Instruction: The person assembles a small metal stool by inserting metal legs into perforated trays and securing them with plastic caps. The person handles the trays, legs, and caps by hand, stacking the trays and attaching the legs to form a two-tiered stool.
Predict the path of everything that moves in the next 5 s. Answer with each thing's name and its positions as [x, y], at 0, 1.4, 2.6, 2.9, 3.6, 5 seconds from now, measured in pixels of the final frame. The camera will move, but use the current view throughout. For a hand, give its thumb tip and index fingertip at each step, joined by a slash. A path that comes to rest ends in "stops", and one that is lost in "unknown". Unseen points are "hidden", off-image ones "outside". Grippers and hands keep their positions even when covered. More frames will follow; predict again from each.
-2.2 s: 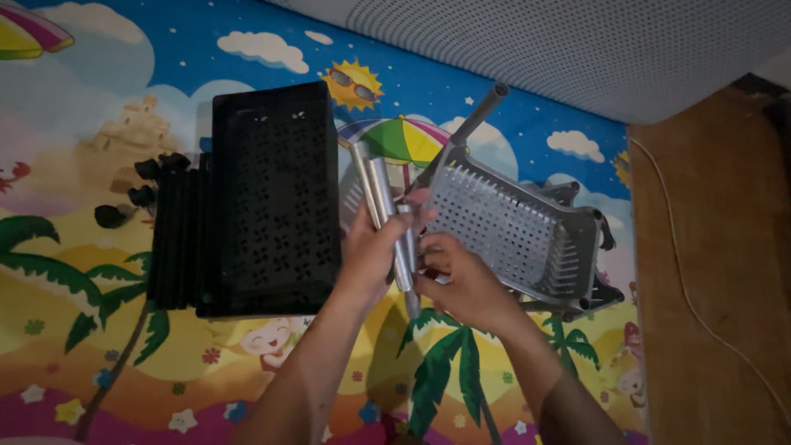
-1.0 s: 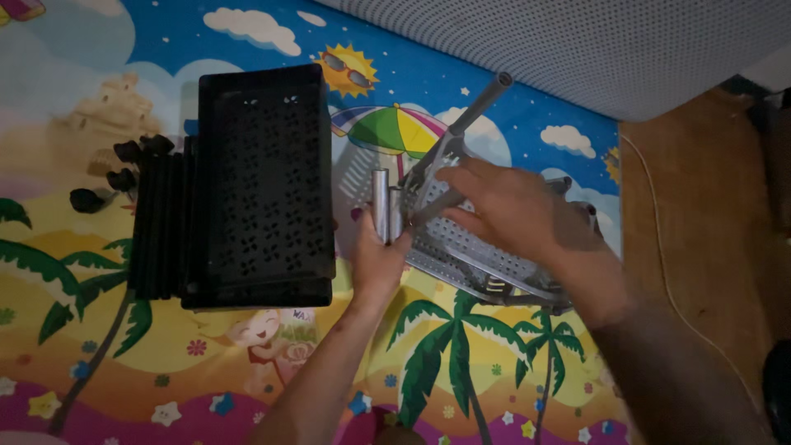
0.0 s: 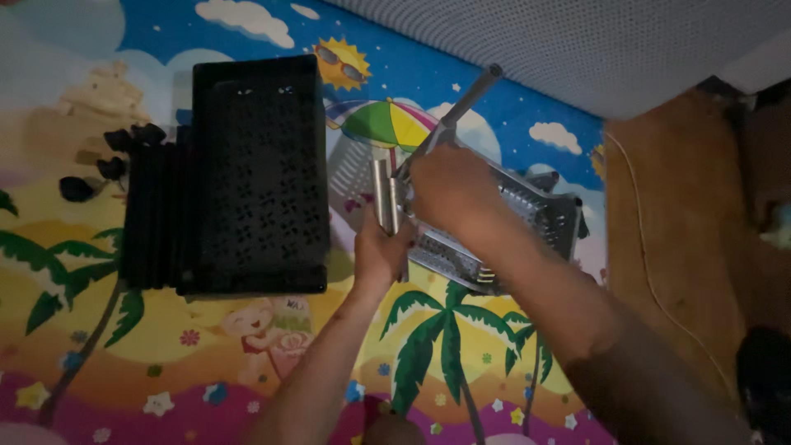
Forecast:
gray perforated rack base: [494, 229] [513, 234] [530, 237] [534, 235] [508, 227] [507, 226]
silver tube leg: [382, 195] [637, 299] [555, 372] [555, 352] [555, 308] [606, 299]
silver tube leg: [393, 204] [555, 283] [603, 311] [599, 313] [564, 274] [542, 272]
left hand: [409, 224]/[395, 212] [568, 303]/[556, 293] [580, 313]/[596, 298] [576, 310]/[579, 303] [571, 302]/[557, 286] [550, 296]/[533, 286]
right hand: [425, 213]/[431, 189] [669, 297]/[680, 279] [557, 312]/[561, 304] [555, 310]/[558, 305] [556, 307]/[560, 304] [635, 302]/[635, 296]

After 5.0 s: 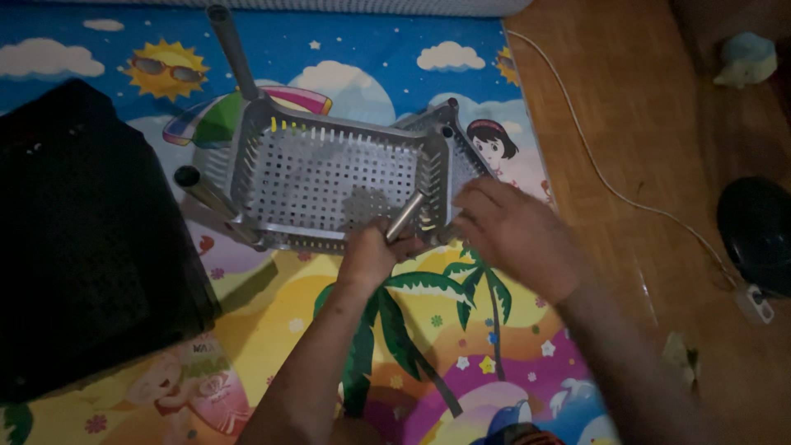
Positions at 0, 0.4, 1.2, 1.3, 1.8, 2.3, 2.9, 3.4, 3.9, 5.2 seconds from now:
silver tube leg: [450, 230] [444, 236] [438, 234] [437, 234] [433, 232] [470, 233] [470, 233] [470, 233] [470, 233] [482, 230]
silver tube leg: [404, 218] [404, 218] [401, 219] [404, 215] [336, 245] [431, 196] [491, 111] [465, 117] [457, 114] [464, 116]
left hand: [418, 241]/[402, 236] [419, 245]/[402, 238] [415, 244]/[399, 238] [416, 242]/[399, 233] [354, 261]/[348, 255] [424, 239]/[410, 216] [450, 155]/[437, 119] [435, 135]/[442, 124] [435, 136]/[439, 125] [272, 27]/[273, 60]
right hand: [458, 228]/[460, 220] [475, 237]/[482, 240] [459, 238]/[460, 236] [460, 240]/[459, 239] [434, 231]/[439, 209] [457, 189]/[454, 160] [505, 105]/[510, 93] [481, 102]/[479, 117] [464, 114]/[471, 121] [518, 46]/[495, 90]

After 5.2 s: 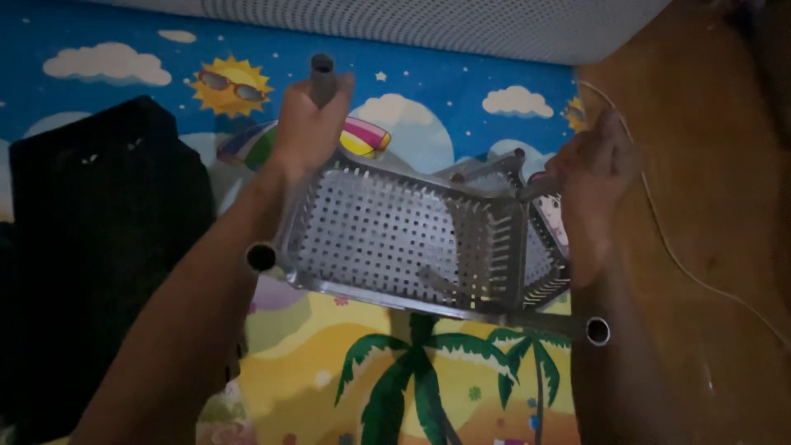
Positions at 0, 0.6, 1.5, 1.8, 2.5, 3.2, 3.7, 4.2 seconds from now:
gray perforated rack base: [395, 241] [413, 242] [402, 237] [400, 234] [401, 236] [393, 221] [377, 214] [352, 252]
silver tube leg: [272, 261] [291, 254] [283, 250] [285, 249] [281, 245] [281, 249] [245, 244] [239, 246]
silver tube leg: [556, 324] [565, 323] [542, 313] [539, 306] [537, 303] [539, 292] [526, 263] [495, 269]
silver tube leg: [541, 187] [546, 181] [554, 167] [543, 160] [541, 156] [551, 143] [501, 115] [507, 115]
left hand: [350, 80]/[345, 110] [346, 185]/[320, 136] [317, 175]/[319, 148] [320, 179]/[317, 184] [270, 257]/[315, 221] [289, 219]/[313, 206] [266, 218]/[296, 203] [197, 173]/[213, 174]
right hand: [612, 119]/[577, 160] [610, 113]/[584, 145] [503, 233]/[510, 233] [506, 230]/[507, 232] [504, 222]/[506, 241] [504, 210]/[499, 231] [519, 212]/[512, 200] [527, 301]/[555, 286]

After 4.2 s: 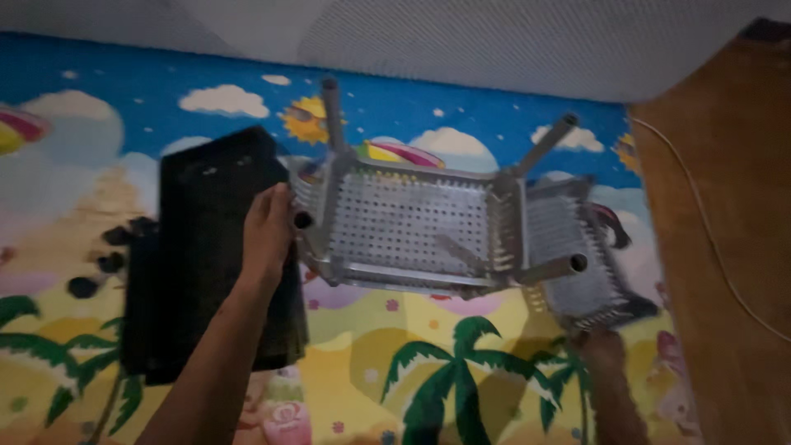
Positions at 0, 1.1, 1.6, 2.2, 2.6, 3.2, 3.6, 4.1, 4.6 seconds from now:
gray perforated tray with maroon caps: [575, 257] [344, 186] [355, 189] [357, 199] [397, 202] [400, 200] [399, 213] [457, 232] [531, 236]
left hand: [279, 184]/[288, 188] [288, 169]/[316, 191] [297, 195]/[311, 205] [300, 199]/[312, 206] [286, 192]/[311, 210] [275, 189]/[311, 204] [288, 186]/[298, 177] [317, 203]/[283, 153] [489, 270]/[512, 236]
right hand: [567, 326]/[597, 311] [594, 176]/[585, 196] [591, 175]/[586, 193] [585, 174]/[585, 198] [575, 186]/[584, 213] [566, 193]/[580, 211] [559, 206]/[581, 201] [555, 221]/[579, 198] [530, 254]/[552, 235]

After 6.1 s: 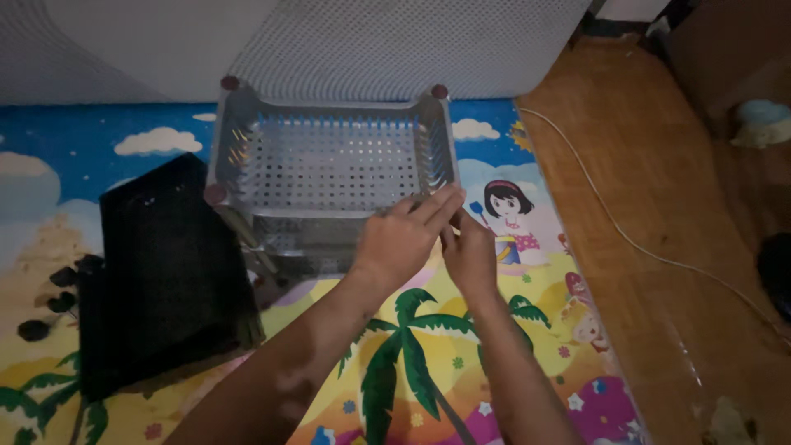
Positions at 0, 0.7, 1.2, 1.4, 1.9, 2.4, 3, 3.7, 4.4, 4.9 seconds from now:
gray perforated rack base: [315, 245] [315, 245] [315, 245] [315, 245] [315, 245] [315, 245] [315, 245] [315, 245] [315, 245] [305, 229]
silver tube leg: [237, 225] [237, 225] [237, 225] [237, 225] [237, 225] [237, 225] [237, 225] [237, 225] [237, 225] [235, 207]
silver tube leg: [447, 225] hidden hidden hidden hidden hidden hidden hidden hidden [418, 213]
gray perforated tray with maroon caps: [331, 158] [332, 153] [330, 153] [333, 151] [330, 148] [317, 156] [330, 158] [369, 159] [363, 158] [355, 150]
left hand: [428, 226]/[458, 190] [456, 84]/[441, 61] [445, 83]/[436, 78] [451, 84]/[442, 84] [447, 86]/[440, 87] [441, 82]/[438, 81] [239, 58]/[239, 43] [264, 121]/[262, 103] [233, 101]/[242, 89] [220, 188]/[247, 186]
right hand: [445, 224]/[448, 211] [426, 134]/[437, 105] [427, 119]/[434, 92] [432, 122]/[436, 97] [432, 125]/[438, 99] [430, 131]/[429, 108] [352, 43]/[358, 33] [249, 72]/[266, 76] [241, 65]/[260, 69] [453, 159]/[462, 136]

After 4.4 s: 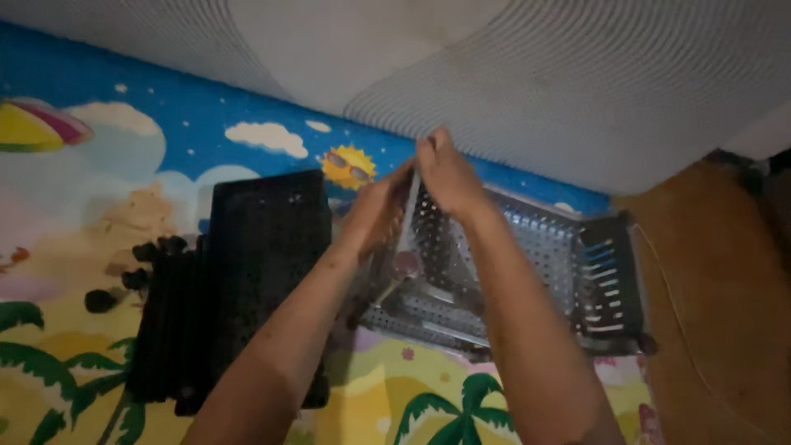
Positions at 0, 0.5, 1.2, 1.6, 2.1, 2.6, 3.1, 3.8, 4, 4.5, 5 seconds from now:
gray perforated rack base: [426, 319] [421, 311] [428, 266] [430, 264] [426, 281] [435, 294] [409, 314] [453, 334] [433, 280] [466, 277] [448, 300]
silver tube leg: [389, 290] [374, 279] [397, 175] [397, 166] [387, 210] [412, 301] [480, 353] [562, 344] [534, 315] [474, 253] [414, 192]
silver tube leg: hidden [576, 344] [588, 230] [591, 224] [592, 256] [587, 257] hidden hidden hidden hidden [624, 248]
silver tube leg: hidden hidden [546, 210] [548, 201] hidden hidden hidden hidden hidden hidden [580, 228]
gray perforated tray with maroon caps: [513, 260] [492, 242] [497, 157] [498, 151] [488, 180] [485, 213] [508, 243] [502, 233] [525, 237] [580, 225] [523, 180]
left hand: [403, 170]/[405, 155] [365, 255]/[378, 251] [392, 251]/[390, 225] [386, 257]/[379, 242] [384, 305]/[372, 287] [408, 344]/[399, 329] [434, 375]/[416, 347] [432, 355]/[429, 330] [453, 364]/[447, 342] [427, 321]/[413, 300] [407, 254]/[400, 253]
right hand: [423, 138]/[429, 141] [637, 304]/[648, 280] [526, 286]/[549, 264] [528, 287]/[548, 260] [530, 307]/[544, 288] [522, 313]/[555, 279] [465, 356]/[475, 343] [532, 348]/[531, 336] [540, 372]/[579, 362] [549, 350]/[555, 334] [591, 281]/[585, 285]

